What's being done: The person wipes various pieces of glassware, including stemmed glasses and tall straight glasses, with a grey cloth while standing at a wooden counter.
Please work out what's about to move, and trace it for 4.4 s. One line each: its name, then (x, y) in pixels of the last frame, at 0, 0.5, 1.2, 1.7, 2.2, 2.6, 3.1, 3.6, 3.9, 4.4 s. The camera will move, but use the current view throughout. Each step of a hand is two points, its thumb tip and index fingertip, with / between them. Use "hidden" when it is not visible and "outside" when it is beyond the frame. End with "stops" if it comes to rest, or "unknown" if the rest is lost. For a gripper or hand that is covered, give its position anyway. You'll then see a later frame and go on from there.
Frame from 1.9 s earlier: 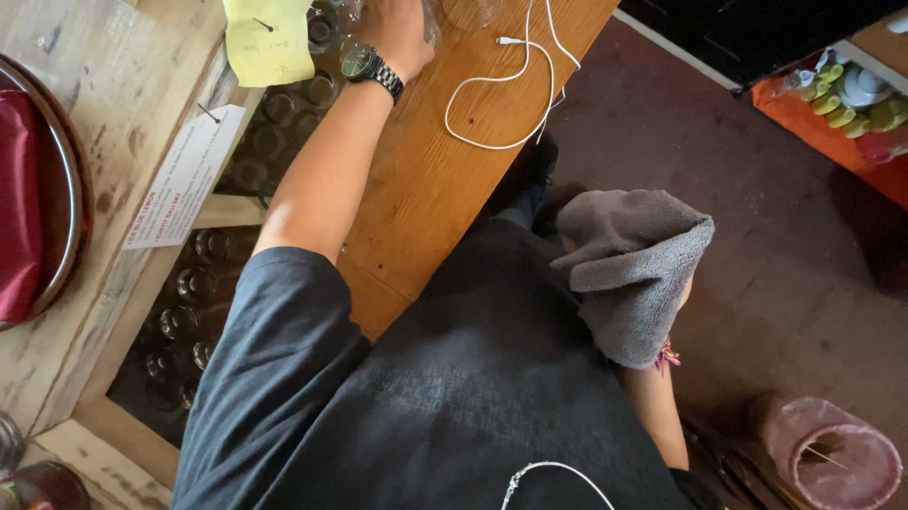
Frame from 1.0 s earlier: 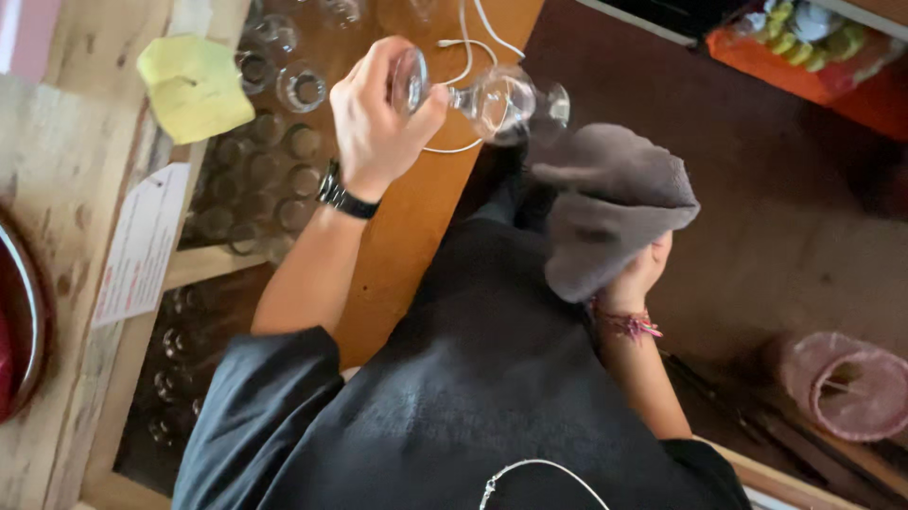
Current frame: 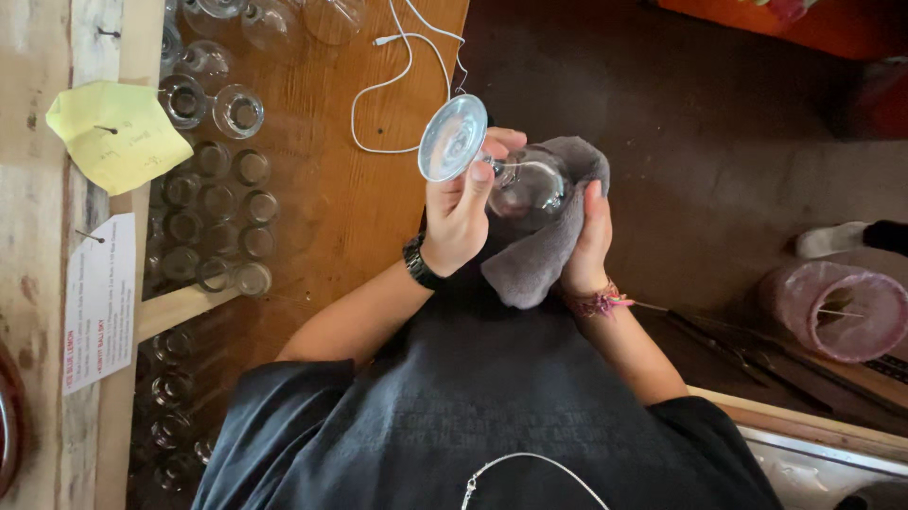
grey cloth: (550, 234) (549, 143) (550, 212) (542, 154) (515, 165) (524, 157) (605, 171) (496, 167) (509, 187) (543, 216)
clear stemmed tulip glass: (508, 176) (521, 186) (539, 195) (536, 201) (532, 228) (527, 238) (520, 203) (520, 228) (518, 228) (517, 190)
left hand: (482, 167)/(502, 154) (518, 188)/(523, 165) (531, 205)/(534, 177) (528, 212)/(534, 184) (530, 225)/(546, 192) (530, 221)/(547, 189) (525, 213)/(530, 190) (526, 223)/(539, 197) (529, 220)/(540, 191) (516, 199)/(525, 177)
right hand: (601, 185)/(554, 163) (550, 230)/(550, 167) (591, 201)/(580, 170) (540, 246)/(568, 164) (513, 229)/(529, 179) (515, 226)/(567, 205) (741, 194)/(665, 125) (503, 247)/(532, 187) (594, 204)/(578, 196) (584, 157)/(545, 127)

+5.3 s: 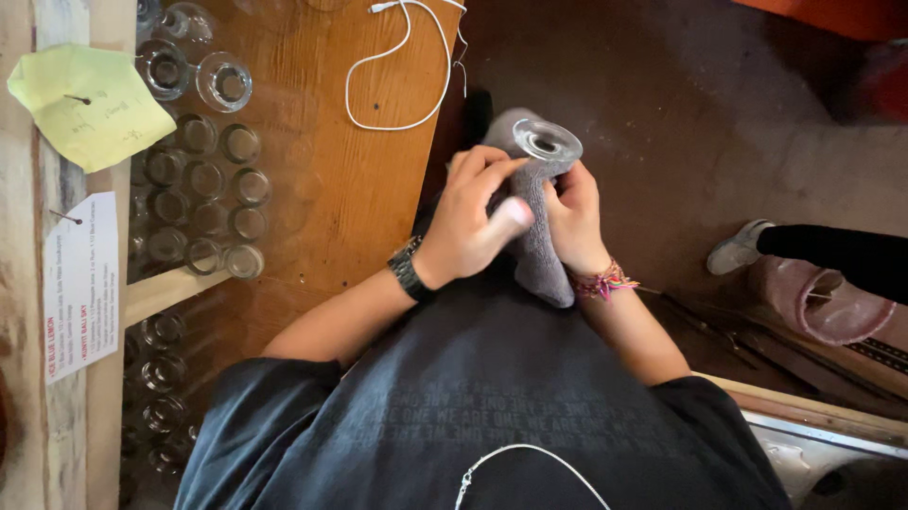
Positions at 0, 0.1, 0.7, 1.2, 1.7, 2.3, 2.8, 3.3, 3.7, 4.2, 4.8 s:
grey cloth: (533, 213) (535, 212) (589, 141) (528, 186) (527, 196) (528, 205) (521, 195) (496, 229) (504, 246) (555, 237) (587, 194)
clear stemmed tulip glass: (536, 170) (538, 170) (593, 158) (556, 183) (527, 177) (542, 187) (535, 173) (517, 185) (510, 210) (538, 217) (540, 179)
left hand: (532, 217)/(525, 163) (558, 248)/(524, 155) (522, 226)/(530, 203) (561, 219)/(536, 130) (528, 179)/(537, 166) (541, 205)/(546, 171) (497, 198)/(505, 182) (516, 193)/(530, 146) (528, 221)/(537, 169) (582, 248)/(564, 181) (565, 198)/(567, 145)
right hand: (536, 174)/(531, 158) (544, 168)/(540, 151) (616, 162)/(625, 137) (556, 183)/(561, 161) (533, 180)/(526, 163) (565, 207)/(559, 146) (536, 218)/(535, 156) (529, 193)/(514, 189) (524, 220)/(512, 202) (547, 235)/(557, 200) (627, 209)/(621, 186)

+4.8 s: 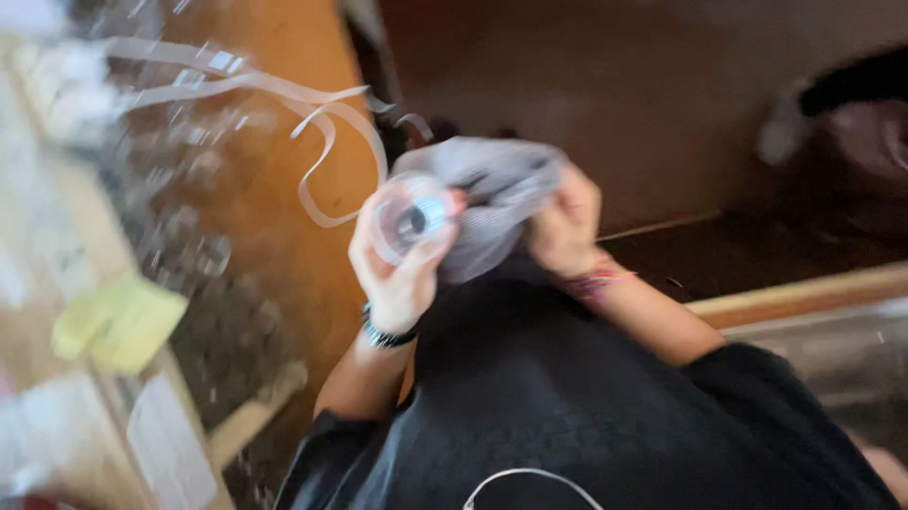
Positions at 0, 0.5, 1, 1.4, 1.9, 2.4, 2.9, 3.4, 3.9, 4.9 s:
grey cloth: (485, 198) (507, 166) (393, 198) (430, 230) (428, 242) (407, 253) (493, 225) (487, 234) (426, 155) (446, 187)
clear stemmed tulip glass: (428, 224) (365, 232) (318, 238) (325, 220) (360, 259) (355, 249) (358, 229) (372, 210) (398, 236) (404, 189)
left hand: (448, 233)/(420, 191) (369, 232)/(327, 209) (304, 254)/(273, 230) (216, 251)/(213, 228) (231, 262)/(256, 247) (228, 246)/(294, 263) (325, 267)/(292, 237) (328, 254)/(299, 229) (398, 285)/(414, 247) (408, 244)/(424, 210)
right hand: (526, 188)/(508, 171) (512, 154)/(505, 119) (418, 202)/(400, 184) (446, 261)/(415, 204) (429, 277)/(379, 268) (425, 295)/(390, 268) (442, 209)/(428, 196) (447, 173)/(439, 185) (465, 185)/(467, 110) (442, 107)/(393, 130)

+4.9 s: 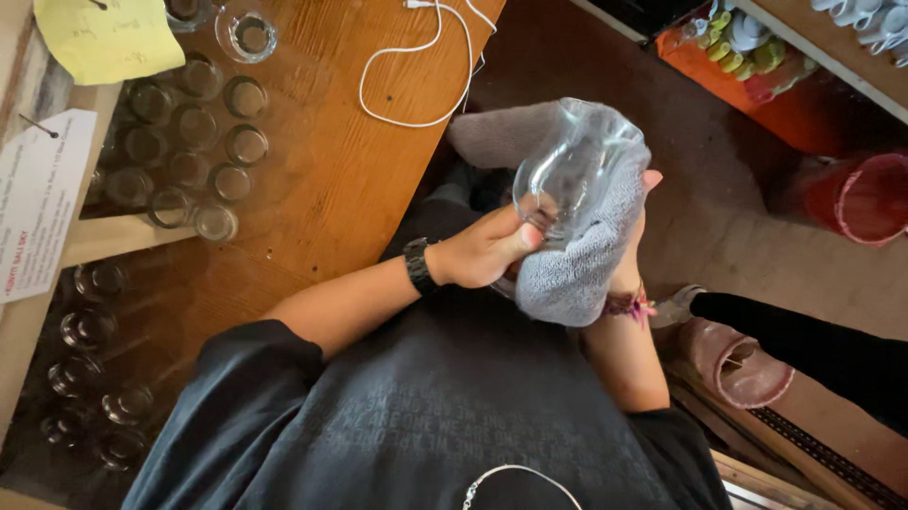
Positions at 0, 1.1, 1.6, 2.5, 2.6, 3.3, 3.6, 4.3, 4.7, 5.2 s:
grey cloth: (585, 220) (511, 257) (623, 206) (577, 196) (580, 208) (591, 162) (563, 180) (594, 163) (583, 209) (585, 206)
clear stemmed tulip glass: (565, 191) (538, 143) (467, 116) (496, 106) (491, 115) (448, 152) (466, 130) (569, 175) (531, 161) (387, 115)
left hand: (539, 233)/(560, 220) (562, 209)/(542, 143) (534, 178)/(534, 106) (549, 131)/(563, 130) (566, 134)/(593, 134) (536, 155)/(545, 99) (546, 159)/(549, 107) (533, 235)/(539, 229) (540, 223)/(539, 235) (392, 141)/(360, 76)
right hand: (661, 174)/(589, 144) (518, 222)/(523, 192) (626, 246)/(669, 178) (620, 251)/(574, 165) (670, 203)/(594, 140) (606, 215)/(585, 149) (620, 173)/(570, 131) (654, 143)/(626, 108) (601, 191)/(585, 172) (616, 205)/(609, 186)

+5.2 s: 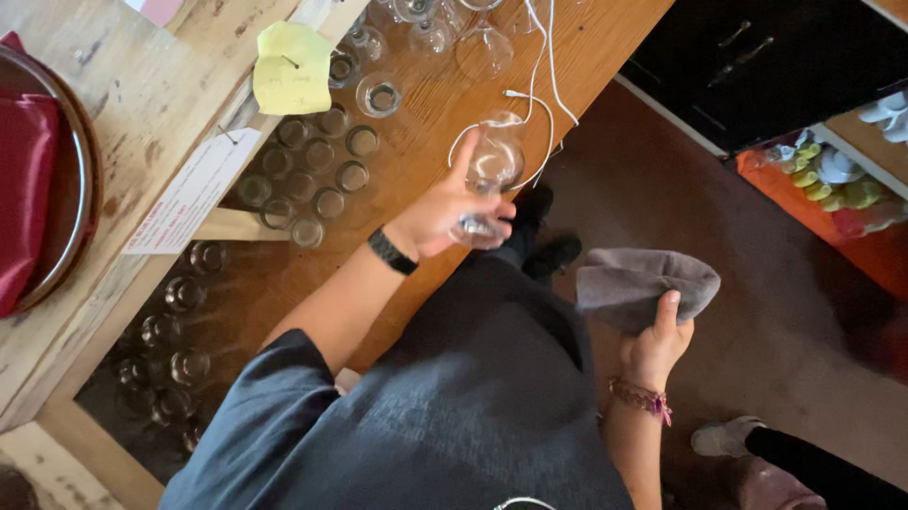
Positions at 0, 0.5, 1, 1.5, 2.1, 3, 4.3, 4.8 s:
grey cloth: (645, 286) (635, 285) (635, 282) (627, 281) (621, 273) (606, 277) (662, 217) (692, 245)
clear stemmed tulip glass: (491, 173) (457, 97) (431, 71) (414, 63) (399, 62) (412, 63) stops
clear stemmed tulip glass: (426, 25) (426, 25) (426, 25) (426, 25) (426, 25) (434, 4) (600, 175) (686, 195)
left hand: (491, 193)/(477, 140) (464, 76)/(464, 75) (432, 55)/(429, 51) (405, 45)/(402, 43) (395, 38)/(406, 37) outside/(421, 3) (537, 171)/(599, 181) (642, 279)/(655, 279)
right hand: (675, 291)/(672, 273) (664, 290)/(661, 273) (661, 286)/(657, 272) (657, 283)/(648, 270) (649, 274)/(641, 262) (633, 276)/(623, 266) (608, 281)/(621, 246) (636, 273)/(668, 253)

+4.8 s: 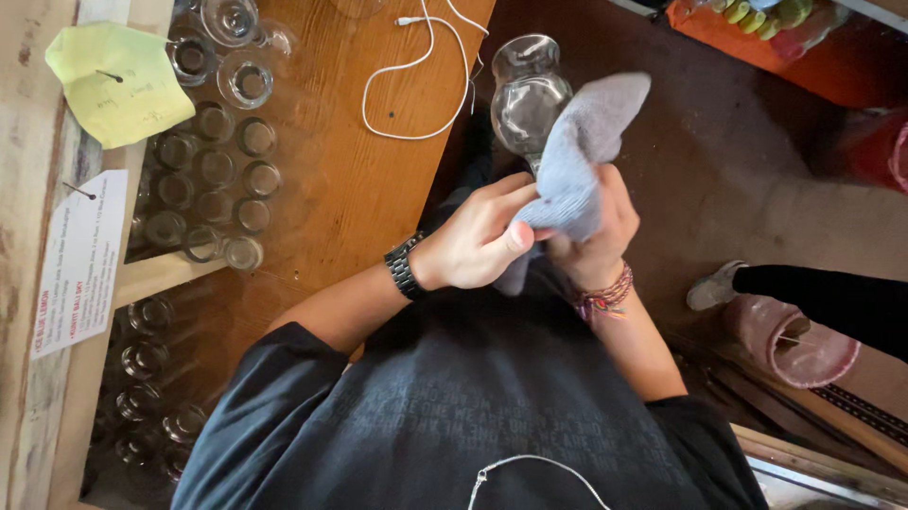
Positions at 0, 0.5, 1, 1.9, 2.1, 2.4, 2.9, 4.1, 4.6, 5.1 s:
grey cloth: (579, 163) (601, 198) (605, 206) (595, 204) (587, 196) (587, 225) (552, 221) (559, 236) (699, 307) (576, 228)
clear stemmed tulip glass: (533, 125) (532, 143) (532, 153) (537, 152) (534, 135) (540, 134) (527, 128) (538, 185) (611, 258) (576, 192)
left hand: (527, 231)/(556, 212) (521, 204)/(554, 193) (477, 170)/(560, 163) (508, 193)/(563, 175) (532, 209)/(559, 184) (526, 227)/(553, 213) (522, 225)/(503, 187) (511, 220)/(517, 184) (546, 314)/(579, 296) (544, 232)/(538, 202)
right hand: (530, 216)/(560, 178) (640, 189)/(613, 167) (601, 192)/(641, 142) (579, 228)/(606, 167) (557, 217)/(581, 185) (641, 247)/(613, 183) (602, 260)/(544, 227) (553, 228)/(569, 176) (736, 235)/(616, 183) (575, 230)/(609, 172)

